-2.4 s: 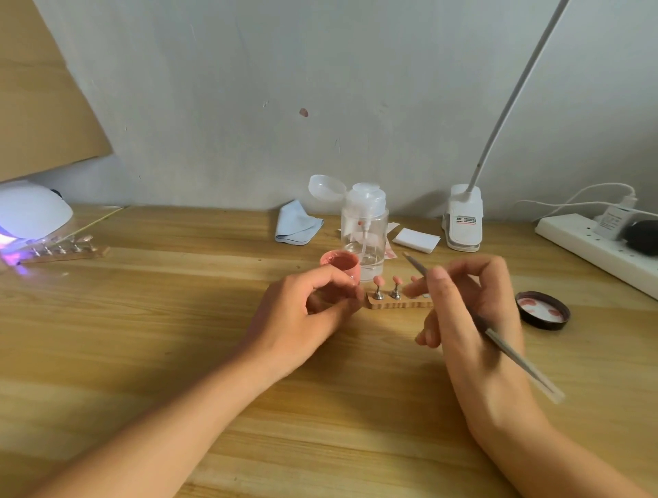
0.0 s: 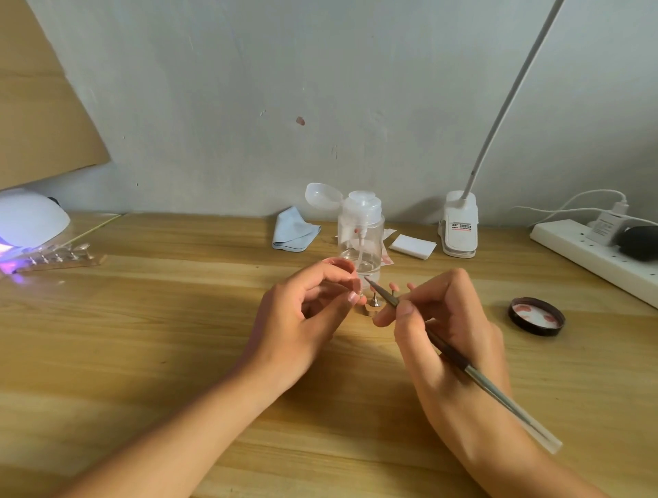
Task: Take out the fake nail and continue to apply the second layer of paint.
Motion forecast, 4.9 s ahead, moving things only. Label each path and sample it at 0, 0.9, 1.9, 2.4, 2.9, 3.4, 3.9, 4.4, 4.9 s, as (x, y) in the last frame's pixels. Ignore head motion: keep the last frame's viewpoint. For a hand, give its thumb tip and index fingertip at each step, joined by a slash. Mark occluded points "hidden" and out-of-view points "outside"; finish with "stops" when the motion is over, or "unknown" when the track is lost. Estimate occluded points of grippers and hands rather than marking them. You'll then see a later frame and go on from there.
nail brush with clear end: (461, 362) (451, 329) (442, 310) (452, 307) (419, 316) (439, 271) (372, 242) (463, 325) (445, 334)
pink fake nail on metal peg: (357, 290) (381, 293) (423, 293) (424, 291) hidden hidden hidden hidden hidden
pink fake nail on metal peg: hidden hidden hidden (445, 294) (397, 298) (345, 305) (348, 301) (354, 311) (350, 313)
left hand: (363, 292)/(364, 284) (379, 302)/(375, 295) (379, 317)/(371, 292) (381, 322)/(381, 297) (389, 333)/(399, 293) (349, 316)/(347, 317) (354, 310)/(353, 303) (360, 320)/(364, 311) (352, 321)/(347, 323)
right hand: (396, 292)/(396, 306) (381, 302)/(418, 282) (443, 302)/(438, 271) (458, 299)/(458, 267) (393, 319)/(416, 275) (399, 238)/(364, 241) (344, 248)/(359, 253) (403, 292)/(401, 297) (381, 317)/(383, 321)

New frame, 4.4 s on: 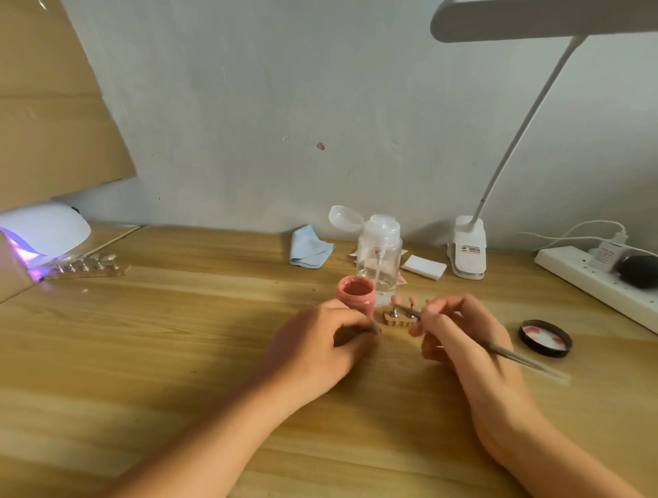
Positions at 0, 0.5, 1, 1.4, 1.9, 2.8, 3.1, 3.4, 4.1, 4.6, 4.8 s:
nail brush with clear end: (481, 344) (464, 352) (468, 355) (446, 308) (387, 260) (458, 351) (463, 353) (469, 352) (461, 340) (463, 341) (489, 340)
left hand: (380, 336)/(385, 328) (371, 337)/(368, 339) (372, 339)/(370, 340) (372, 338)/(375, 337) (375, 334)/(378, 328) (370, 334)/(368, 338) (370, 334)/(368, 335) (371, 335)/(368, 337) (372, 338)/(369, 332) (370, 338)/(365, 337) (371, 336)/(369, 333)
right hand: (424, 311)/(422, 316) (403, 335)/(405, 338) (401, 338)/(411, 342) (409, 299)/(393, 288) (365, 267)/(373, 275) (399, 336)/(404, 334) (400, 339)/(410, 340) (404, 333)/(414, 342) (405, 316)/(413, 332) (406, 321)/(415, 335) (428, 306)/(435, 319)

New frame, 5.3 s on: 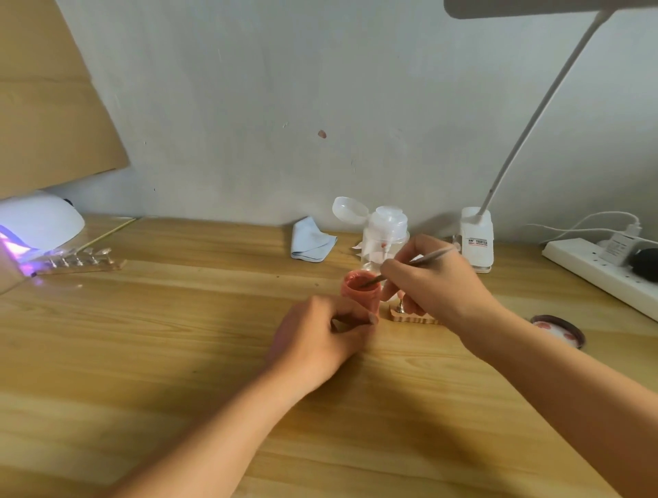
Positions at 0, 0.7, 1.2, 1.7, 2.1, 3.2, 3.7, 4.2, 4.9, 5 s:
nail brush with clear end: (409, 265) (468, 349) (464, 351) (469, 354) (465, 356) (471, 355) (475, 357) (472, 356) (475, 355) (481, 358)
left hand: (377, 328)/(383, 320) (373, 331)/(372, 329) (373, 332)/(369, 329) (374, 330)/(370, 327) (374, 331)/(371, 323) (375, 330)/(369, 328) (376, 330)/(371, 327) (376, 331)/(371, 327) (376, 331)/(375, 327) (375, 331)/(377, 326)
right hand: (383, 265)/(390, 271) (424, 330)/(431, 338) (416, 330)/(427, 340) (420, 336)/(427, 343) (413, 339)/(422, 340) (420, 338)/(424, 338) (417, 337)/(427, 340) (417, 338)/(424, 339) (426, 335)/(431, 338) (424, 330)/(434, 337)

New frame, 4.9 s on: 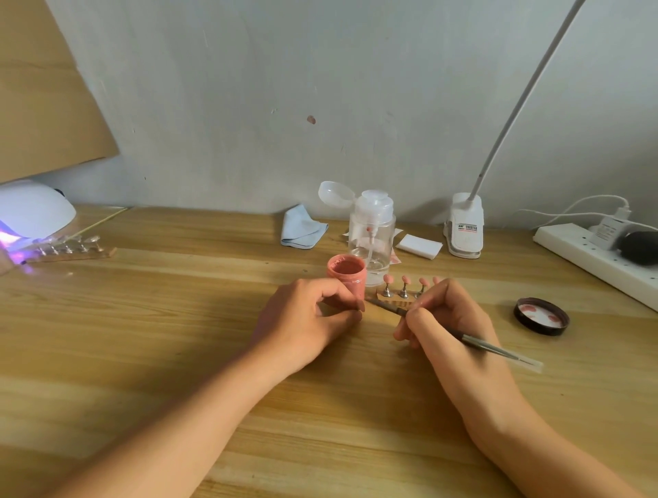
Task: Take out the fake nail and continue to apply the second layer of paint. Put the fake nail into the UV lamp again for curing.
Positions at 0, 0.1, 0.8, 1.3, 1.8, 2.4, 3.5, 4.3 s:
nail brush with clear end: (454, 334) (460, 336) (447, 337) (460, 318) (505, 281) (485, 295) outside outside
wooden holder with pink fake nails: (410, 301) (410, 301) (410, 301) (410, 301) (410, 301) (416, 305) outside outside
pink fake nail on metal peg: (438, 282) (438, 282) (438, 282) (438, 282) (438, 282) (440, 288) hidden outside
pink fake nail on metal peg: (361, 306) (360, 306) (397, 310) (416, 300) (473, 284) (461, 292) hidden outside
left hand: (361, 314)/(360, 310) (361, 314)/(362, 309) (382, 319)/(399, 302) (409, 307)/(417, 287) (381, 320)/(386, 308) (387, 309)/(384, 295) outside outside
right hand: (407, 315)/(412, 318) (405, 310)/(415, 317) (385, 340)/(413, 308) (403, 319)/(435, 298) (465, 292)/(489, 275) (452, 306)/(471, 282) outside outside

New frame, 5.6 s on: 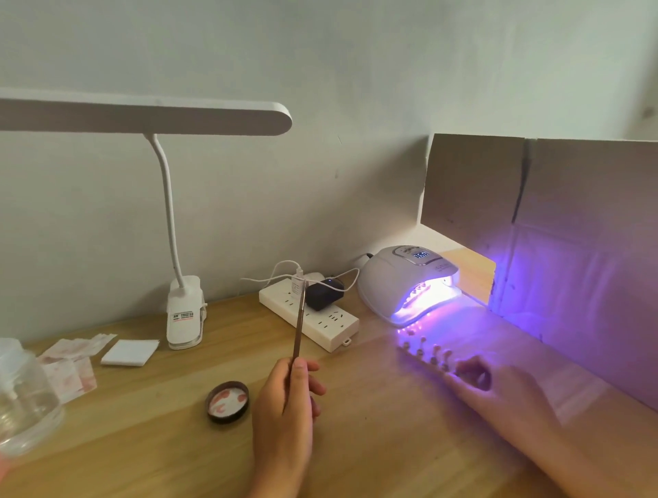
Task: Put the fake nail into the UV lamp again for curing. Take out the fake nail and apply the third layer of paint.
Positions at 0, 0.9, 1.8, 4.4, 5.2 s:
wooden holder with pink fake nails: (434, 365) (437, 299) (420, 300) hidden hidden
right hand: (443, 385)/(456, 383) (427, 296)/(445, 297) (402, 305)/(415, 306) unknown

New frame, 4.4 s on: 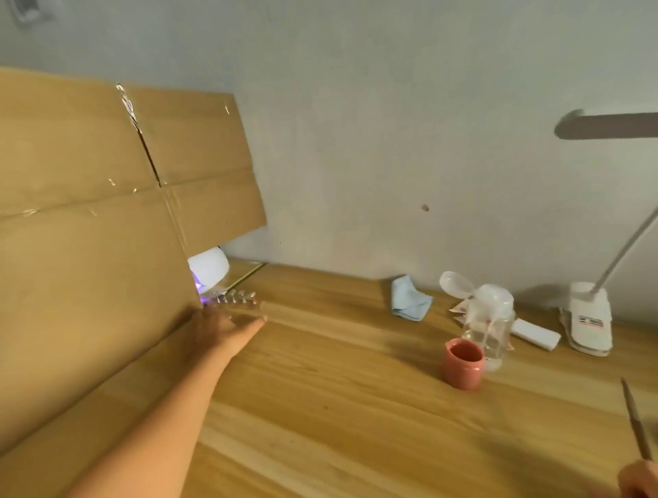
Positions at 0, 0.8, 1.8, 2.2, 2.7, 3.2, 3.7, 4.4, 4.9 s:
nail brush with clear end: hidden hidden outside (585, 408) (561, 404) (544, 418) (600, 383) (503, 346) (629, 435)
wooden holder with clear fake nails: (234, 305) hidden (520, 453) (492, 435) (408, 398) stops
clear fake nail on metal peg: (252, 298) hidden (571, 441) (546, 433) (506, 424) (501, 429) (478, 413) (490, 418) (494, 420)

